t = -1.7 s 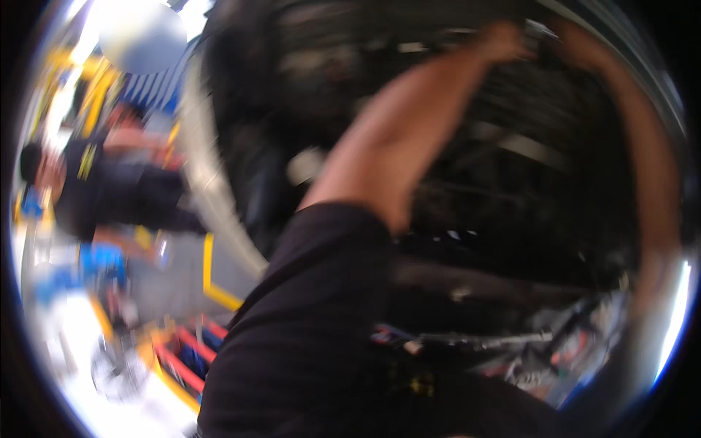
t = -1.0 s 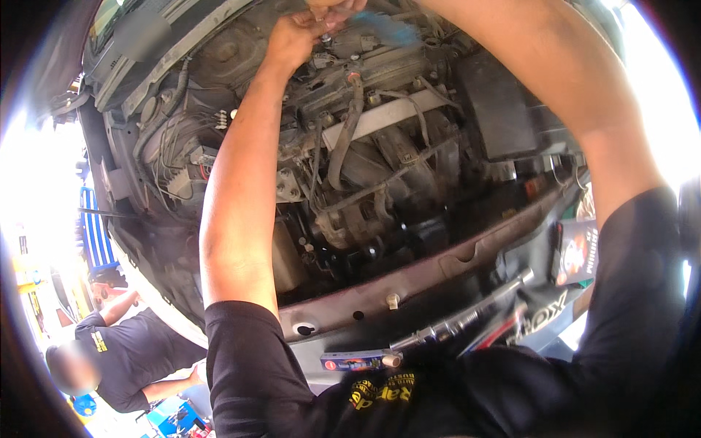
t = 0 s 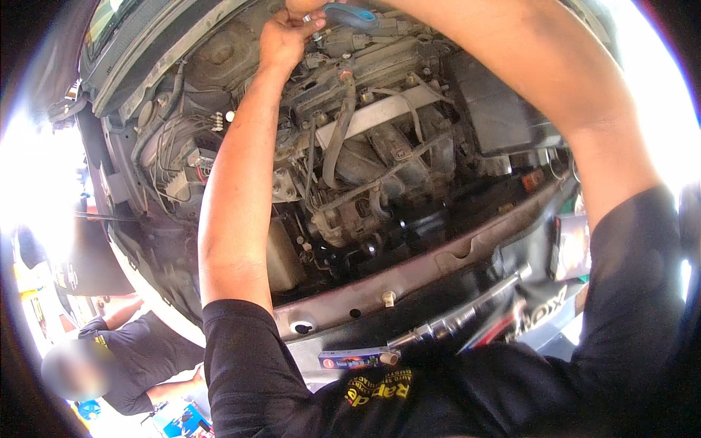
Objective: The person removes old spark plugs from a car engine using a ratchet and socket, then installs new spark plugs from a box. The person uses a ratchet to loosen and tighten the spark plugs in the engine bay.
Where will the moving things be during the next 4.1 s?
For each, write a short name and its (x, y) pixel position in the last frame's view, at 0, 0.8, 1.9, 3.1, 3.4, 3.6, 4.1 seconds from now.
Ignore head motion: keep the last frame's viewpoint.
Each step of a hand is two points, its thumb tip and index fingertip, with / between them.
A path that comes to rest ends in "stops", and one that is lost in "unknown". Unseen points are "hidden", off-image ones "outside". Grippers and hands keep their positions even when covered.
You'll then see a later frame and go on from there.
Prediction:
short chrome extension with small socket: (310, 27) (310, 21) (310, 18) hidden hidden (556, 163) (508, 317)
left hand: (319, 23)/(308, 23) (322, 23)/(316, 17) (325, 25)/(316, 18) (322, 40)/(317, 34) (310, 33)/(305, 33) (318, 32)/(316, 32) (305, 43)/(303, 38)

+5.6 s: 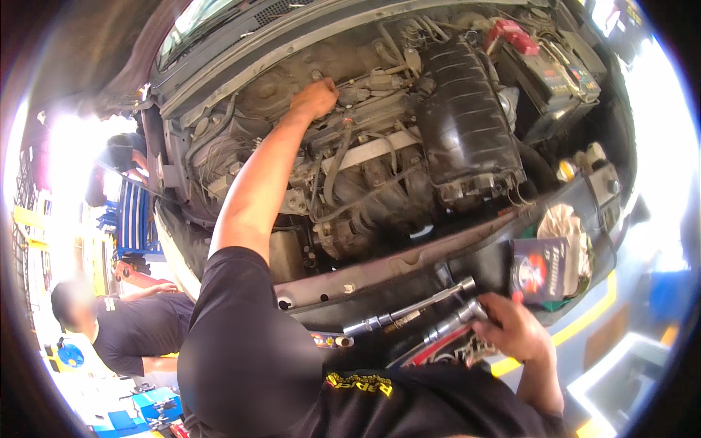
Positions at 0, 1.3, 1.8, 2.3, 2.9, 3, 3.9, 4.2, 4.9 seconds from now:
ratchet with blue handle: (482, 313) (496, 304) (490, 308) (482, 307) (481, 306) (482, 306) (478, 302) (478, 304) (495, 318)
black ignition coil: (325, 105) (325, 105) (325, 105) (325, 105) (325, 105) (325, 105) (344, 94) (346, 91) (338, 92)
left hand: (337, 87)/(330, 88) (345, 84)/(334, 88) (347, 75)/(335, 83) (282, 13)/(275, 16) (282, 8)/(276, 10) (283, 11)/(278, 12) (357, 101)/(353, 83) (355, 101)/(352, 81) (350, 99)/(342, 85)
right hand: (477, 330)/(479, 305) (495, 321)/(488, 294) (487, 326)/(482, 303) (479, 326)/(481, 305) (478, 321)/(482, 304) (478, 322)/(483, 305) (479, 314)/(484, 293) (478, 313)/(484, 294) (426, 132)/(418, 113)

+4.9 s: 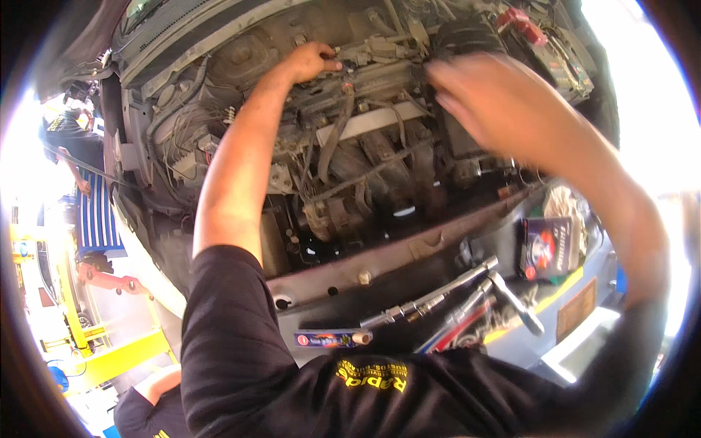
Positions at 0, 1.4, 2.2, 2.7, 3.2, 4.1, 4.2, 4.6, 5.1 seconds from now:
ratchet with blue handle: (516, 303) (516, 303) (516, 303) (516, 303) (509, 293) (566, 293) (593, 292) (619, 341) (656, 282)
short chrome extension with small socket: (469, 304) (469, 304) (469, 304) (469, 304) (481, 315) (494, 328) stops
long chrome extension with spark plug socket: (432, 297) (432, 297) (432, 297) (432, 297) (436, 281) (496, 269) (495, 268) (515, 330) (479, 232)
black ignition coil: (332, 58) (362, 25) hidden hidden hidden hidden hidden hidden hidden
left hand: (343, 67)/(332, 53) (345, 38)/(341, 23) (314, 43)/(325, 27) (372, 312)/(387, 288) (402, 302)/(392, 285) (482, 299)/(469, 290) (475, 303)/(459, 295) (480, 368)/(468, 364) (453, 301)/(439, 280)
right hand: (454, 108)/(445, 87) (370, 6)/(379, 13) (365, 31)/(368, 25) (512, 288)/(519, 267) (505, 292)/(508, 276) (553, 293)/(567, 275) (575, 291)/(589, 271) (598, 323)/(619, 310) (605, 271)/(635, 245)

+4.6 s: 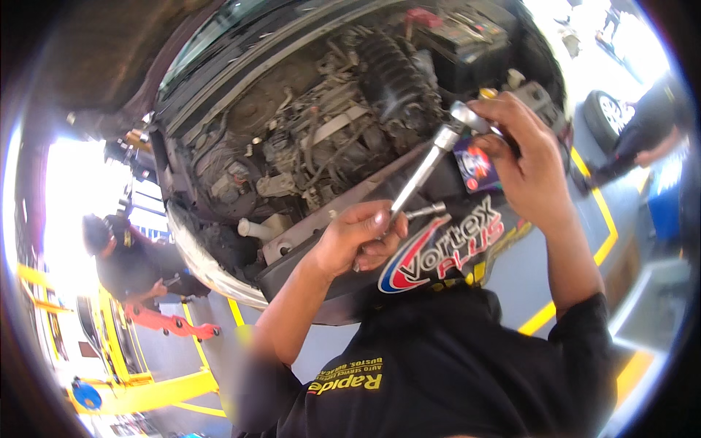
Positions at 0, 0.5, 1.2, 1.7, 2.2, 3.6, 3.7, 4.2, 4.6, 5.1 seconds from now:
ratchet with blue handle: (475, 119) (373, 51) (472, 73) (473, 100) (444, 115) (463, 90) (476, 81) (469, 77) (450, 79) (485, 113)
long chrome extension with spark plug socket: (414, 184) (336, 117) (368, 127) (367, 136) (332, 182) (311, 121) (312, 125) (312, 114) (285, 121) (288, 122)
left hand: (383, 210)/(398, 234) (330, 152)/(340, 160) (357, 142)/(362, 159) (358, 150)/(360, 156) (349, 121)/(356, 123) (287, 65)/(293, 54) (264, 62)/(291, 56) (270, 53)/(292, 52) (255, 58)/(259, 51) (201, 42)/(264, 32)
right hand: (483, 142)/(477, 111) (406, 88)/(385, 57) (462, 100)/(460, 57) (457, 120)/(454, 70) (417, 151)/(398, 91) (465, 154)/(445, 82) (478, 138)/(465, 82) (476, 143)/(465, 92) (460, 154)/(448, 93) (489, 190)/(478, 108)

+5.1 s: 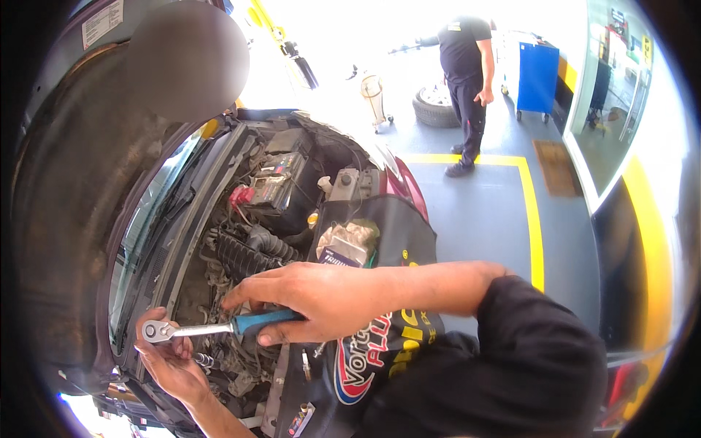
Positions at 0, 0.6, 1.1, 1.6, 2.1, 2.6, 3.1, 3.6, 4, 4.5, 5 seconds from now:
ratchet with blue handle: (219, 327) (256, 263) (203, 280) (219, 288) (237, 276) (234, 270) (218, 245) (200, 269) (186, 263) (183, 283) (202, 278)
long chrome extension with spark plug socket: (193, 355) (208, 330) (182, 337) (199, 323) (209, 313) (208, 318) (205, 315) (199, 322) (206, 337) (194, 322) (188, 337)
left hand: (131, 336)/(151, 311) (171, 295)/(186, 264) (164, 294)/(155, 278) (167, 301)/(183, 285) (196, 293)/(201, 290) (198, 291)/(193, 296) (173, 285)/(193, 274) (167, 283)/(176, 271) (153, 287)/(179, 274) (163, 283)/(164, 268) (126, 287)/(151, 271)
right hand: (268, 340)/(238, 307) (309, 281)/(284, 252) (250, 307)/(237, 271) (247, 306)/(238, 284) (267, 298)/(246, 270) (273, 293)/(244, 263) (248, 253)/(224, 239) (229, 283)/(215, 264) (208, 264)/(186, 254) (205, 291)/(180, 259) (240, 291)/(223, 258)

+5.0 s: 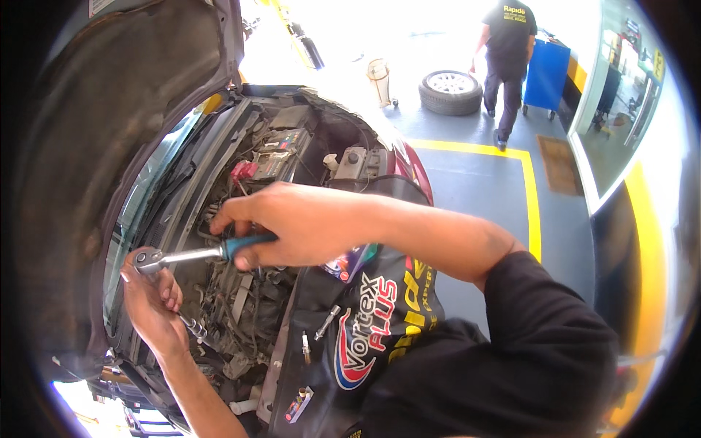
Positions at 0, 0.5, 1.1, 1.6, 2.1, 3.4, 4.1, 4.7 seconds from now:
ratchet with blue handle: (204, 253) (196, 376) hidden hidden hidden (161, 268) (176, 258) (199, 271)
long chrome extension with spark plug socket: (185, 319) (144, 394) hidden hidden hidden (167, 338) (193, 278) (215, 277)
left hand: (120, 264)/(147, 247) (79, 358)/(91, 331) (125, 412)/(129, 360) outside/(142, 388) (149, 436)/(137, 386) (124, 297)/(140, 277) (177, 262)/(180, 262) (208, 271)/(206, 275)
right hand: (246, 268)/(227, 232) (495, 180)/(476, 102) (599, 100)/(593, 61) (598, 82)/(589, 47) (641, 118)/(634, 78) (203, 287)/(186, 255) (187, 257)/(182, 248) (213, 271)/(208, 264)

